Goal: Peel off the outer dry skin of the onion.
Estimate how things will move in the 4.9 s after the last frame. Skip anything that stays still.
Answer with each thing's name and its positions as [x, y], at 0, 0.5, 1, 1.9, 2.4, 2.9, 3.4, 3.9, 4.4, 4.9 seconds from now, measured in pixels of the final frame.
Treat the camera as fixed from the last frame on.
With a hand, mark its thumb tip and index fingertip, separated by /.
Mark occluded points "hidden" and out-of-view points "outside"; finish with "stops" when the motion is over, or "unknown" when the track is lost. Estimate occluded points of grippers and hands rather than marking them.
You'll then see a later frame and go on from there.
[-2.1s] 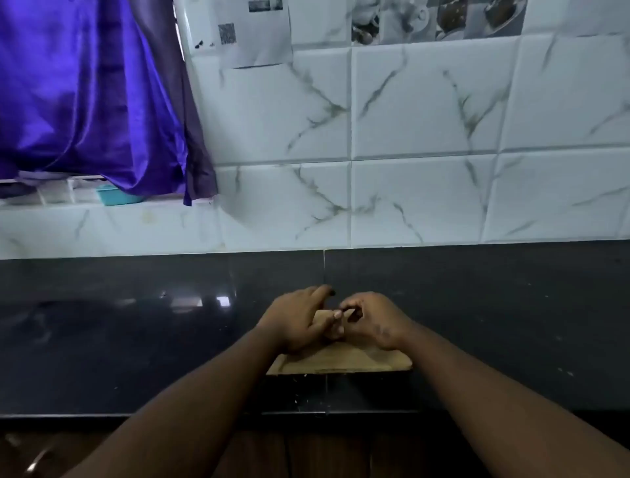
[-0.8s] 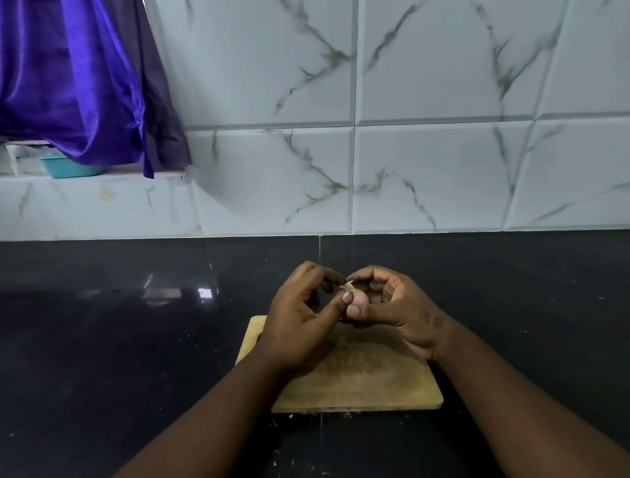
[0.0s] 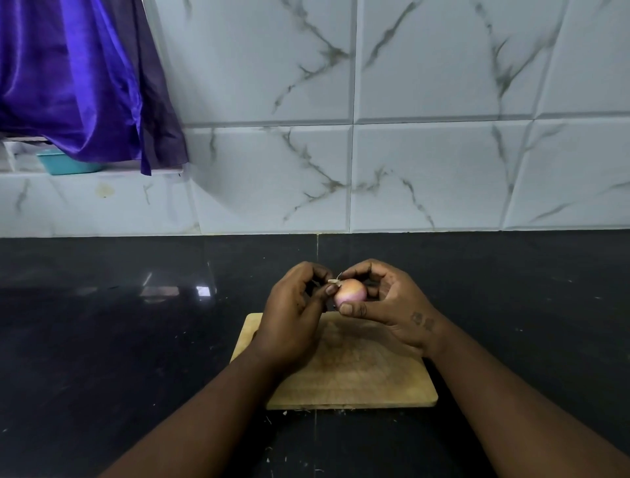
left hand: [329, 288]/[334, 288] [330, 288]/[336, 293] [330, 307]/[326, 317] [328, 290]/[330, 288] [334, 289]/[330, 280] [337, 306]/[327, 323] [330, 288]/[336, 279] [330, 291]/[334, 286] [324, 284]/[330, 289] [339, 289]/[335, 285]
right hand: [338, 309]/[342, 276] [358, 293]/[347, 265] [357, 288]/[348, 268] [348, 304]/[340, 279] [350, 299]/[341, 274] [358, 284]/[346, 265] [351, 301]/[342, 279] [348, 298]/[339, 281] [348, 291]/[336, 279] [352, 288]/[342, 275]

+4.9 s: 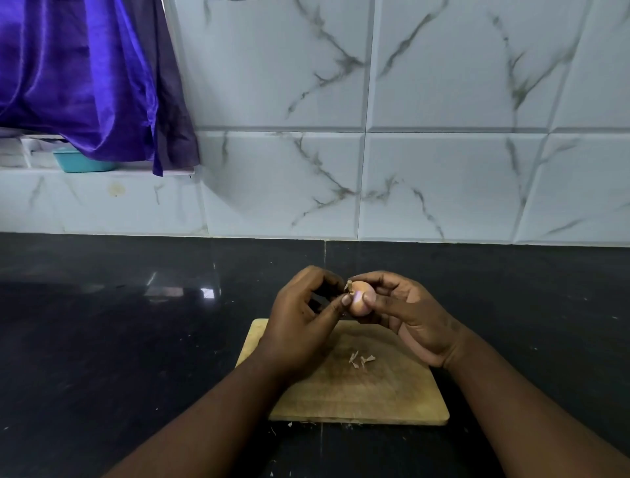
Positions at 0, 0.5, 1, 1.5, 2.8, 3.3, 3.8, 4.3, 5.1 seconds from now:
small red onion: [360, 299] [356, 299] [358, 298] [357, 299] [353, 310] [354, 321] [357, 312] [358, 303] [359, 300]
left hand: [349, 298]/[345, 294] [333, 293]/[338, 295] [351, 303]/[340, 309] [335, 297]/[330, 304] [340, 301]/[346, 300] [341, 305]/[342, 308] [338, 305]/[342, 301] [329, 294]/[335, 294] [327, 317]/[334, 308]
right hand: [363, 297]/[352, 283] [359, 314]/[354, 283] [361, 314]/[354, 283] [358, 317]/[353, 284] [360, 307]/[340, 292] [363, 315]/[340, 299] [364, 303]/[344, 291] [366, 303]/[347, 284] [369, 304]/[350, 282]

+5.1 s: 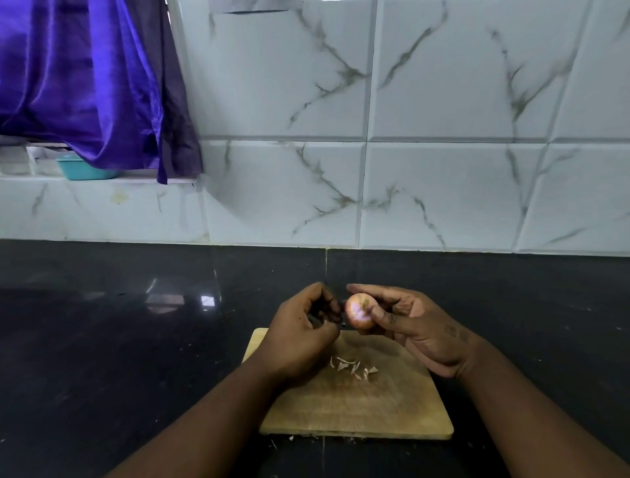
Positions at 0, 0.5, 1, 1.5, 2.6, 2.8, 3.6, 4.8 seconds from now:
left hand: [329, 327]/[336, 318] [337, 321]/[339, 323] [344, 319]/[340, 323] [344, 320]/[341, 325] [337, 315]/[338, 325] [346, 314]/[338, 324] [341, 317]/[338, 336] [341, 307]/[334, 321]
right hand: [372, 315]/[352, 291] [365, 318]/[349, 294] [362, 327]/[348, 298] [362, 327]/[348, 298] [362, 322]/[351, 294] [361, 324]/[351, 295] [372, 312]/[354, 300] [367, 307]/[348, 291]

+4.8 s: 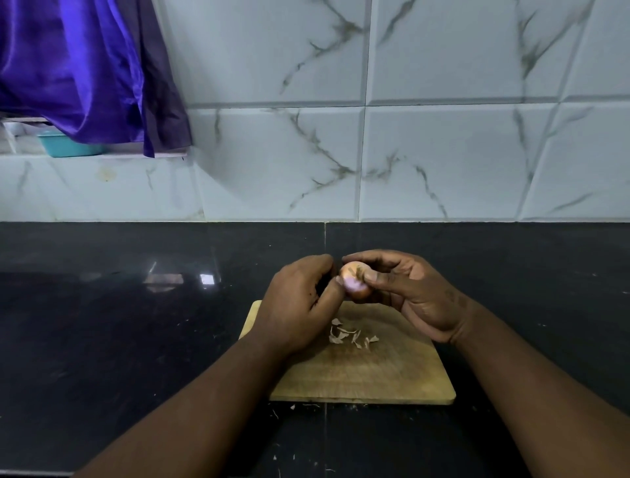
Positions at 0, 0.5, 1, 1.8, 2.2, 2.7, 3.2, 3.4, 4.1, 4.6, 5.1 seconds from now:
small red onion: [355, 280] [358, 277] [362, 270] [356, 283] [359, 282] [358, 283] [352, 278] [350, 272] [353, 266] stops
left hand: [341, 276]/[334, 292] [339, 275]/[335, 285] [334, 289]/[329, 300] [343, 269]/[341, 266] [347, 278]/[349, 267] [341, 277]/[349, 267] [336, 268]/[345, 267] [331, 266]/[335, 265] [316, 253]/[318, 253] [337, 270]/[339, 268] [325, 264]/[330, 263]
right hand: [368, 276]/[348, 261] [365, 279]/[351, 259] [370, 276]/[355, 254] [361, 282]/[347, 266] [365, 270]/[347, 266] [363, 276]/[342, 276] [354, 276]/[337, 265] [344, 280]/[335, 253] [345, 281]/[345, 247] [348, 288]/[346, 249] [351, 286]/[346, 249]

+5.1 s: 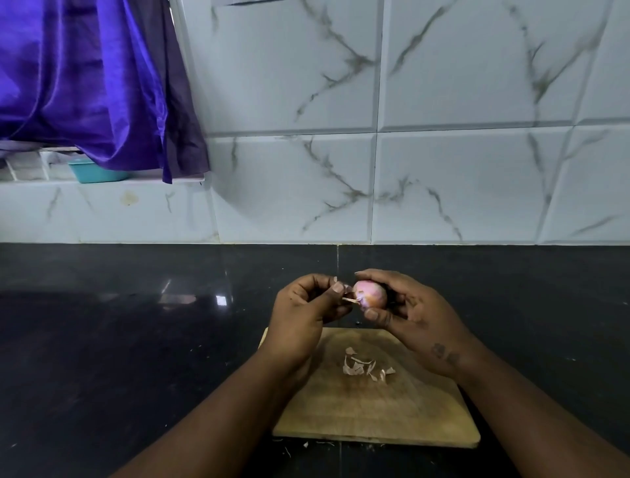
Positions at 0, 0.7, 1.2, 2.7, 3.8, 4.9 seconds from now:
small red onion: [369, 296] [372, 295] [389, 278] [393, 270] [370, 297] [367, 302]
left hand: [338, 291]/[344, 290] [353, 300]/[355, 295] [370, 313]/[385, 317] [377, 328]/[376, 355] [353, 301]/[352, 295] [342, 296]/[346, 297]
right hand: [365, 314]/[360, 275] [366, 311]/[362, 276] [386, 285]/[383, 266] [378, 296]/[383, 260] [371, 315]/[365, 277] [373, 313]/[363, 287]

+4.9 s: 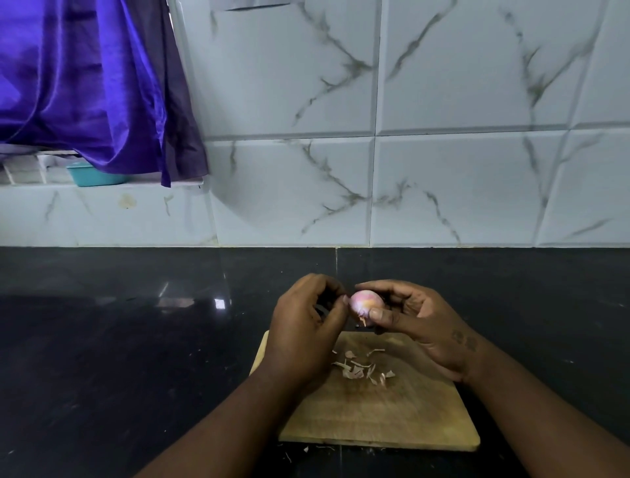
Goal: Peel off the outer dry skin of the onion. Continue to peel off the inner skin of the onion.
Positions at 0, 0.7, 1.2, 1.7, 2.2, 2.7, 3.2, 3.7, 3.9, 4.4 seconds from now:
left hand: [342, 300]/[345, 301] [340, 306]/[344, 306] [357, 298]/[358, 287] [356, 303]/[354, 292] [340, 305]/[353, 301] [345, 307]/[354, 302] [357, 305]/[359, 304] [353, 307]/[358, 301] [353, 308]/[353, 308] [359, 303]/[357, 316]
right hand: [373, 316]/[362, 290] [385, 308]/[366, 286] [375, 300]/[361, 287] [371, 318]/[357, 287] [368, 333]/[357, 289] [368, 334]/[357, 289] [370, 332]/[360, 287] stops

